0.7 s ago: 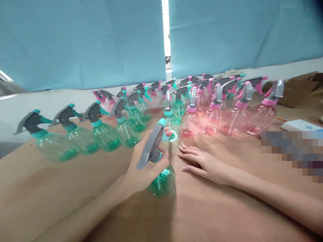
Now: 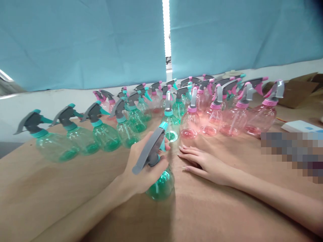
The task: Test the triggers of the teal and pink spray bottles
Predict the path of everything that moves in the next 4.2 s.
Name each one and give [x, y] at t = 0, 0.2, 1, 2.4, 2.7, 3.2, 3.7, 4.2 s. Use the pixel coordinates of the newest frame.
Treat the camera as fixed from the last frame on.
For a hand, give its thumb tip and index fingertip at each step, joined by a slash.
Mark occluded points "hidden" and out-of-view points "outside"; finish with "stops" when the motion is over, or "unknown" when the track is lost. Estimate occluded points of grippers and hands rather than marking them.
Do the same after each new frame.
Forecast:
teal spray bottle: [157, 167] [157, 167] [159, 165] [159, 165] [158, 166] [159, 165] [158, 172] [147, 136]
left hand: [163, 159]/[168, 148] [164, 158]/[170, 142] [166, 155]/[171, 135] [166, 155]/[170, 130] [165, 157]/[170, 141] [170, 150]/[168, 131] [176, 161]/[155, 125] [131, 157]/[128, 149]
right hand: [185, 170]/[177, 155] [185, 170]/[177, 155] [185, 170]/[177, 155] [185, 171]/[177, 155] [185, 170]/[177, 155] [184, 179]/[175, 158] [149, 193]/[152, 156] [137, 146]/[149, 128]

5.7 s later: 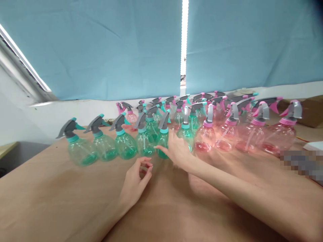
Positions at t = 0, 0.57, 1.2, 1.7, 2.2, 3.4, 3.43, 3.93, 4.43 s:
teal spray bottle: [164, 138] [163, 135] [167, 132] stops
teal spray bottle: [186, 132] [186, 132] [186, 132] [185, 132] [189, 141] [187, 171] [187, 171] [188, 170] [189, 168]
left hand: [150, 167]/[150, 162] [150, 168]/[150, 163] [152, 167]/[151, 162] [163, 171]/[162, 166] [185, 151]/[178, 143] [194, 158]/[200, 149] [194, 159]/[200, 150] [195, 158]/[199, 147] [197, 157]/[201, 143]
right hand: [157, 145]/[168, 129] [158, 142]/[167, 124] [189, 137]/[189, 137] [181, 135]/[192, 119] [186, 147]/[191, 136] [204, 179]/[199, 163] [204, 180]/[199, 164] [203, 180]/[199, 165] [201, 178]/[198, 161]

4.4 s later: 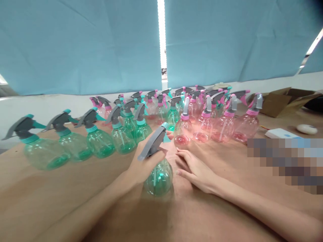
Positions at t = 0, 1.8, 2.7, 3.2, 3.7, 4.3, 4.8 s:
right hand: [175, 172]/[175, 155] [177, 178]/[169, 161] [177, 178]/[170, 162] [177, 178]/[170, 161] [175, 172]/[169, 158] stops

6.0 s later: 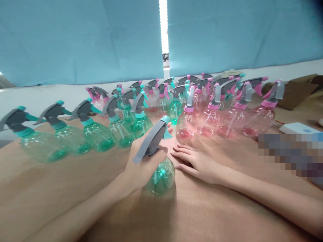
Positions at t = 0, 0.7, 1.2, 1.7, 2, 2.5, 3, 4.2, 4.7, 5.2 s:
left hand: [164, 150]/[172, 131] [165, 150]/[172, 135] [165, 152]/[170, 132] [163, 153]/[166, 147] [162, 152]/[166, 145] [164, 149]/[170, 129] [166, 150]/[170, 126] [163, 152]/[164, 148] [167, 147]/[170, 134] [174, 143]/[165, 123]
right hand: [177, 167]/[170, 154] [177, 168]/[169, 153] [177, 168]/[170, 153] [176, 168]/[169, 154] [177, 169]/[170, 154] [177, 168]/[170, 154] [177, 168]/[169, 153] [177, 168]/[169, 154] [178, 168]/[170, 157] [177, 198]/[172, 157]

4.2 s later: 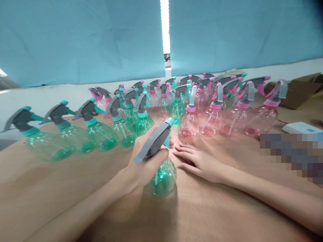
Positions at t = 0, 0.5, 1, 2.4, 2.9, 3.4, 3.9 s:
teal spray bottle: [159, 161] [160, 168] [158, 175] [165, 121] [169, 117] stops
left hand: [167, 150]/[168, 146] [170, 146]/[173, 133] [178, 142]/[168, 122] [153, 166]/[157, 160] [164, 165]/[169, 160] [175, 151]/[177, 150] [174, 148]/[177, 147]
right hand: [179, 167]/[171, 153] [180, 167]/[173, 156] [181, 196]/[174, 155] [161, 130]/[169, 108] [165, 132]/[174, 109] [191, 120]/[195, 111] [182, 120]/[189, 112]

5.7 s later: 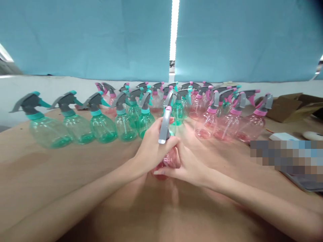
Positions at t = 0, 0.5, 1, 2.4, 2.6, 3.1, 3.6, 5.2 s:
pink spray bottle: [166, 149] [156, 144] stops
left hand: [174, 138]/[174, 123] [165, 133]/[170, 120] [166, 131]/[170, 122] [166, 134]/[172, 126] [165, 134]/[173, 118] [167, 133]/[172, 123] [165, 134]/[170, 127] [164, 134]/[169, 131]
right hand: [157, 172]/[164, 149] [179, 172]/[174, 148] [180, 174]/[175, 149] [180, 172]/[175, 149] [180, 172]/[175, 149] [180, 169]/[176, 150] stops

